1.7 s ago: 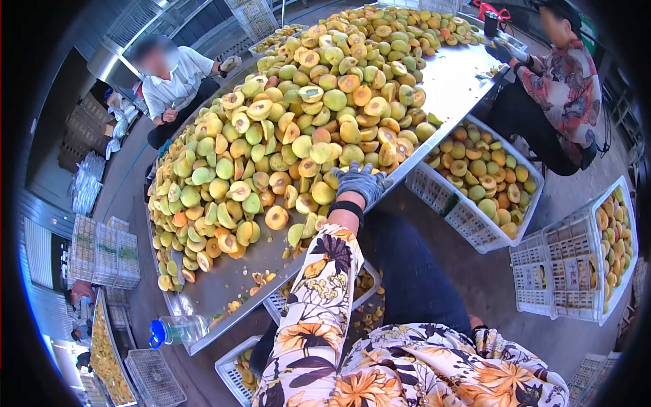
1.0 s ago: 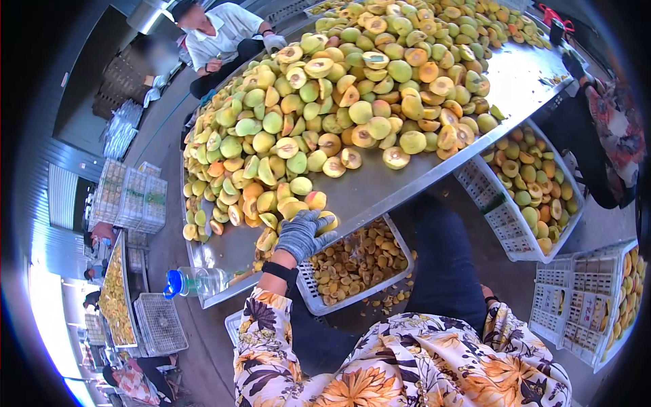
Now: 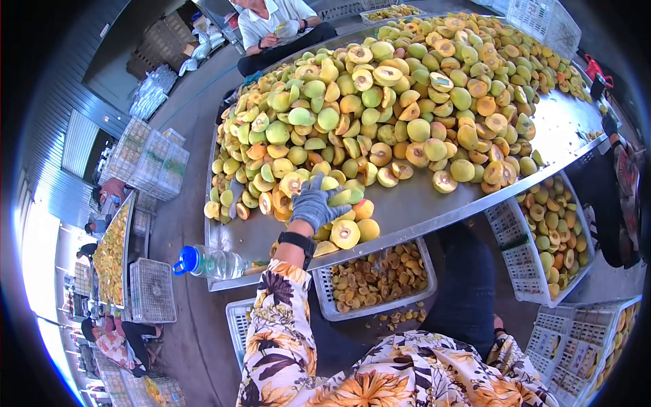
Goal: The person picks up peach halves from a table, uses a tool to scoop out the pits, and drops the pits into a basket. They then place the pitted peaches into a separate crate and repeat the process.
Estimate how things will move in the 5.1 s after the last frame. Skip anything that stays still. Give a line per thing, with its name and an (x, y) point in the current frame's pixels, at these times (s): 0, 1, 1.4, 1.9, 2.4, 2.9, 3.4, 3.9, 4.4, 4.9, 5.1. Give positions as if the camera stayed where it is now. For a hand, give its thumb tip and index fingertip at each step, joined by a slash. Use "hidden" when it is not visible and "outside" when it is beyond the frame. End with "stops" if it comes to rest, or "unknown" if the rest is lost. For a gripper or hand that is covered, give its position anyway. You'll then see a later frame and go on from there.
red-handled pitting tool: hidden (494, 336) (459, 300) (384, 291) (368, 296) (323, 332) (328, 322) (336, 312) (359, 314) (372, 308) (378, 307)
yellow peach half: hidden (343, 325) (378, 311) (368, 303) (358, 297) (346, 307) (333, 317) (320, 327) (325, 303) (354, 301) (364, 298)
peach pit: hidden hidden (378, 311) hidden hidden hidden hidden hidden (326, 303) (354, 302) (354, 304)
left hand: (348, 211)/(336, 190) (339, 333)/(334, 302) (360, 306)/(369, 289) (348, 297)/(364, 285) (344, 287)/(355, 282) (302, 326)/(314, 326) (308, 325)/(328, 326) (307, 317)/(313, 315) (309, 294)/(323, 285) (340, 287)/(354, 279) (352, 286)/(362, 279)
right hand: (485, 318)/(487, 317) (487, 342)/(492, 339) (448, 313)/(453, 298) (370, 311)/(374, 301) (363, 310)/(370, 298) (326, 338)/(314, 329) (335, 330)/(324, 317) (333, 321)/(330, 308) (358, 324)/(358, 309) (372, 322)/(377, 310) (378, 323)/(381, 311)

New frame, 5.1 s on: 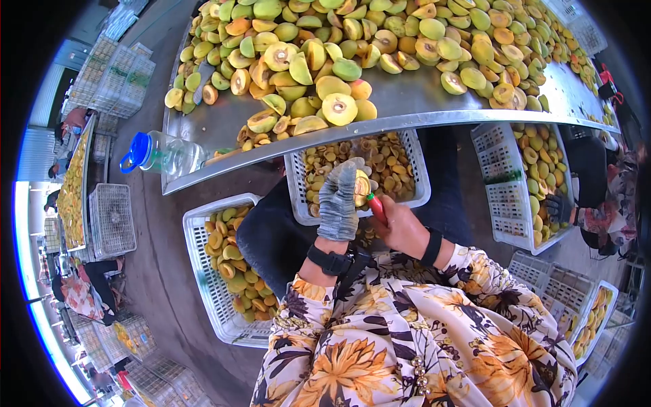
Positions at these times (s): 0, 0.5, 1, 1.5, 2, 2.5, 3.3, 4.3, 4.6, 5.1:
red-handled pitting tool: (374, 203) (366, 215) (361, 213) (363, 212) (377, 185) (388, 163) (364, 156) (356, 201) (348, 207) (342, 214)
yellow peach half: (361, 187) (350, 200) (350, 192) (315, 182) hidden hidden hidden hidden hidden hidden
orange-yellow peach half: (309, 125) (309, 125) (309, 125) (309, 125) (309, 125) (287, 131) (333, 168) (339, 185) stops
peach pit: (348, 194) (349, 200) (361, 188) (377, 173) hidden hidden hidden hidden hidden hidden
left hand: (348, 167)/(359, 163) (343, 171)/(356, 173) (347, 163)/(357, 169) (294, 153)/(314, 159) (251, 181)/(230, 162) (283, 109)/(287, 114) (300, 160)/(322, 146) (331, 162)/(339, 157) (323, 162)/(318, 153) (333, 167)/(340, 167)
right hand: (373, 224)/(377, 210) (370, 235)/(368, 221) (360, 242)/(360, 238) (366, 238)/(353, 233) (375, 203)/(382, 202) (376, 184)/(384, 169) (347, 173)/(346, 165) (358, 222)/(358, 212) (352, 230)/(351, 222) (343, 246)/(339, 242)

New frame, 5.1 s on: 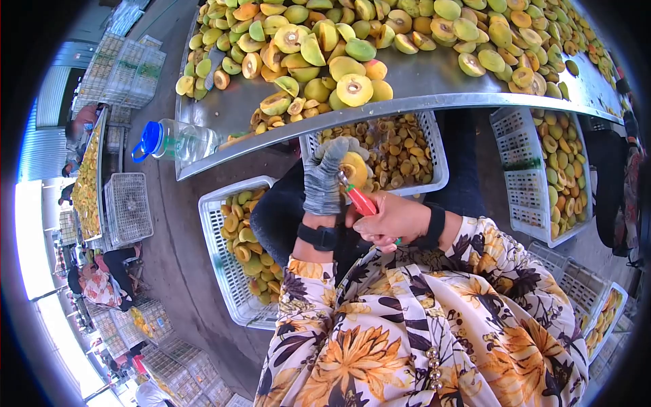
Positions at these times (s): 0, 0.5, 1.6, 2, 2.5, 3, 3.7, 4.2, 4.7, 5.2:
red-handled pitting tool: (356, 196) (382, 186) (371, 143) (388, 143) (351, 165) (364, 185) (362, 190) (360, 187) (362, 176) (366, 179)
orange-yellow peach half: (353, 170) (269, 204) hidden hidden hidden hidden hidden hidden hidden hidden
yellow-green peach half: (276, 103) (276, 103) (261, 96) (303, 138) (323, 175) (337, 177) (334, 180) (339, 173) (338, 172) (361, 170)
peach pit: hidden hidden hidden hidden (333, 170) (346, 170) (340, 176) (341, 168) (344, 171) (349, 179)
left hand: (347, 149)/(354, 148) (272, 195)/(259, 177) (272, 113)/(267, 98) (317, 133)/(290, 109) (300, 163)/(322, 150) (321, 163)/(328, 148) (316, 154)/(333, 146) (322, 152)/(325, 143) (320, 157)/(328, 150) (342, 165)/(350, 156)
right hand: (357, 229)/(353, 226) (388, 192)/(389, 181) (367, 157)/(370, 140) (377, 166)/(380, 134) (336, 182)/(346, 164) (357, 206)/(367, 193) (366, 209)/(364, 197) (365, 206)/(366, 193) (350, 205)/(362, 173) (359, 194)/(370, 181)

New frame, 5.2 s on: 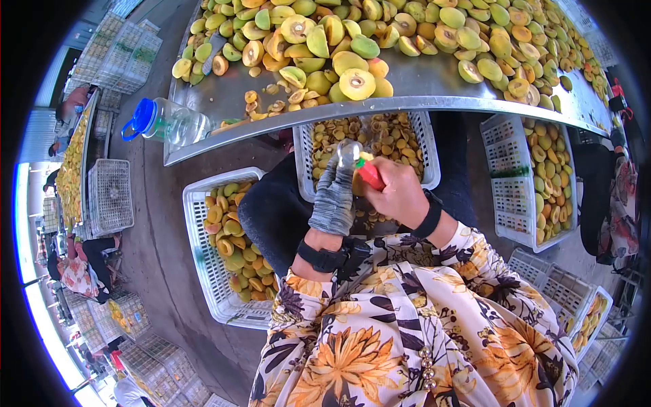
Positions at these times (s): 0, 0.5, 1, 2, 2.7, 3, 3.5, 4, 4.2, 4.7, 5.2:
red-handled pitting tool: (366, 171) (377, 150) (359, 169) (358, 191) (353, 189) (350, 193) (352, 196) (348, 204) (362, 171) (374, 179) (395, 172)
yellow-green peach half: (362, 161) (354, 178) (323, 163) (345, 174) (346, 165) (343, 169) (344, 175) (341, 179) (334, 168) (240, 237) hidden
peach pit: (348, 170) (355, 179) (323, 163) (342, 173) hidden hidden hidden (335, 183) (354, 143) hidden hidden
left hand: (342, 156)/(348, 149) (312, 139)/(347, 140) (291, 147)/(310, 135) (338, 149)/(344, 147) (338, 144)/(337, 140) (340, 151)/(341, 147) (335, 150)/(342, 149) (326, 151)/(343, 150) (307, 140)/(328, 138) (239, 221)/(226, 212) (310, 81)/(297, 66)
right hand: (359, 186)/(370, 174) (361, 179)/(366, 156) (355, 186)/(359, 161) (364, 209)/(362, 194) (359, 213)/(355, 203) (354, 220)/(350, 212) (357, 228)/(352, 219) (353, 237)/(345, 229) (353, 203)/(350, 191) (373, 196)/(379, 172) (390, 192)/(395, 167)

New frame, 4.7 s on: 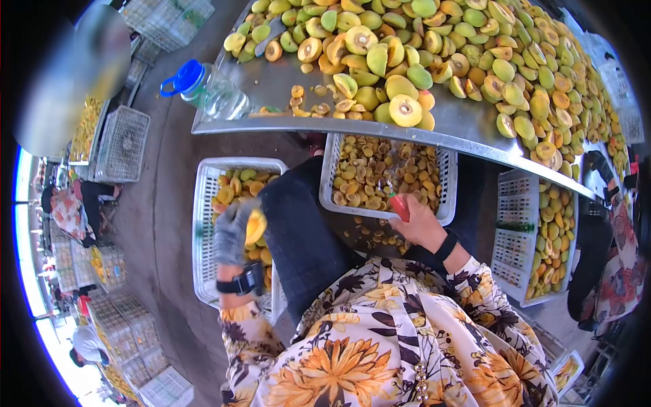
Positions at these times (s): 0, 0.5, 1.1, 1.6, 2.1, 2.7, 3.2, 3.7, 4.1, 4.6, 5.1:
red-handled pitting tool: (397, 203) (419, 202) (420, 147) (394, 183) (404, 186) (384, 212) (383, 210) (381, 209) (396, 203) (404, 198) (446, 198)
yellow-green peach half: (345, 85) (346, 83) (393, 161) (367, 183) (370, 182) (379, 190) (378, 188) (378, 185) (372, 172) hidden hidden
left hand: (258, 209)/(246, 197) (360, 94)/(351, 76) (390, 178)/(393, 141) (350, 159)/(368, 161) (352, 157)/(369, 157) (376, 162)/(384, 161) (382, 164)/(385, 162) (378, 160)/(379, 160) (371, 143)/(376, 145) (249, 172)/(236, 161) (411, 115)/(398, 95)
right hand: (392, 219)/(402, 198) (411, 219)/(420, 198) (403, 163)/(402, 147) (387, 197)/(398, 180) (397, 201)/(409, 189) (385, 229)/(390, 216) (382, 236)/(377, 227) (372, 239)/(364, 232) (393, 234)/(380, 226) (407, 212)/(414, 204) (435, 208)/(451, 186)

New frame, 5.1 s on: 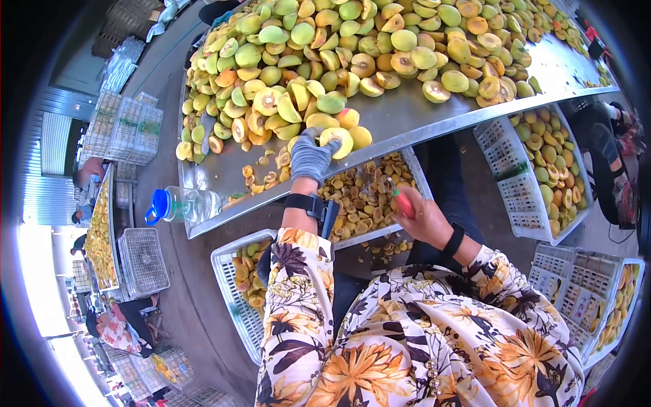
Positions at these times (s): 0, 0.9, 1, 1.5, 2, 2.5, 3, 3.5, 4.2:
red-handled pitting tool: (401, 201) (345, 215) (347, 223) (349, 232) (350, 219) (350, 229) (341, 211) (333, 220) (344, 240)
round pale yellow peach half: (337, 142) (320, 209) (324, 209) (335, 217) (330, 207) (332, 214) (333, 233) (299, 217) (321, 229)
left hand: (338, 143)/(320, 132) (296, 196)/(310, 188) (303, 196)/(313, 185) (318, 200)/(328, 195) (300, 195)/(316, 185) (305, 196)/(321, 186) (305, 189)/(334, 188) (267, 212)/(292, 194) (310, 190)/(331, 198)
right hand: (394, 216)/(400, 188) (347, 234)/(350, 214) (350, 239)/(352, 222) (357, 246)/(356, 233) (353, 233)/(355, 223) (355, 244)/(354, 230) (333, 242)/(336, 210) (331, 241)/(337, 221) (353, 253)/(351, 242)

